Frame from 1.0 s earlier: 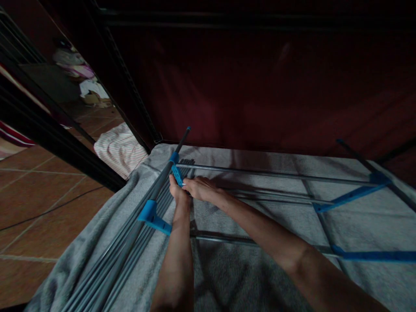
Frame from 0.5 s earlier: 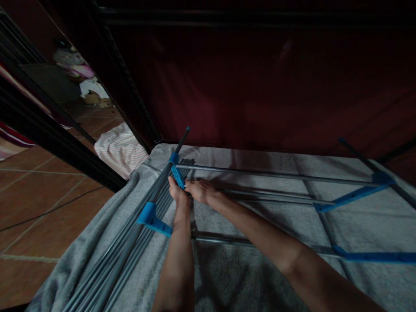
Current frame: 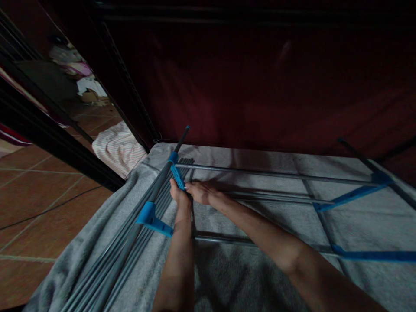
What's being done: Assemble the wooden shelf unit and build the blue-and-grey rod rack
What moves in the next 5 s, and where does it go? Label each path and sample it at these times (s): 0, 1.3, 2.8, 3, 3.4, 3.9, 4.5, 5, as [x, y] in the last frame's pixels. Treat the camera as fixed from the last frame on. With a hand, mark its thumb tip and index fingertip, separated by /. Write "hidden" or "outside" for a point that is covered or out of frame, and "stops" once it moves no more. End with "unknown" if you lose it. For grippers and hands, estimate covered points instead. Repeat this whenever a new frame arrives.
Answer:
blue-and-grey rod rack: [260, 208] [260, 209] [253, 223] [253, 224] [254, 225] [245, 221] stops
left hand: [172, 179]/[177, 188] [171, 180]/[177, 187] [171, 184]/[179, 186] [172, 184]/[179, 186] [172, 185]/[177, 186] [170, 194]/[174, 195] [224, 201]/[225, 196] [223, 200]/[223, 197]
right hand: [188, 192]/[186, 192] [187, 192]/[187, 192] [242, 198]/[244, 197] [242, 197]/[244, 197] [242, 197]/[245, 198] [287, 212]/[281, 205] [317, 216]/[322, 206] [319, 216]/[319, 207]

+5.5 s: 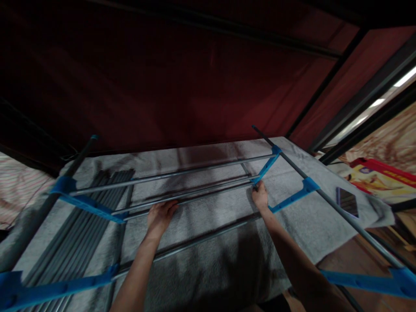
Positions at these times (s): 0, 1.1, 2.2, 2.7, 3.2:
left hand: [175, 206]/[177, 203] [175, 205]/[178, 204] [174, 207]/[171, 209] stops

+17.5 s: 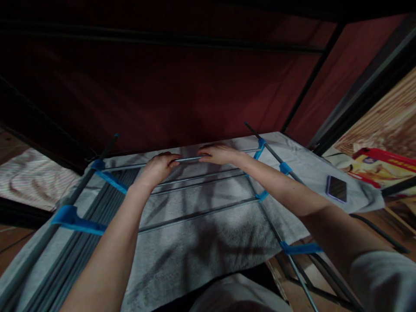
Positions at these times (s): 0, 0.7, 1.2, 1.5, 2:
right hand: [202, 158]/[199, 157] [257, 137]/[253, 140] [254, 138]/[250, 141] stops

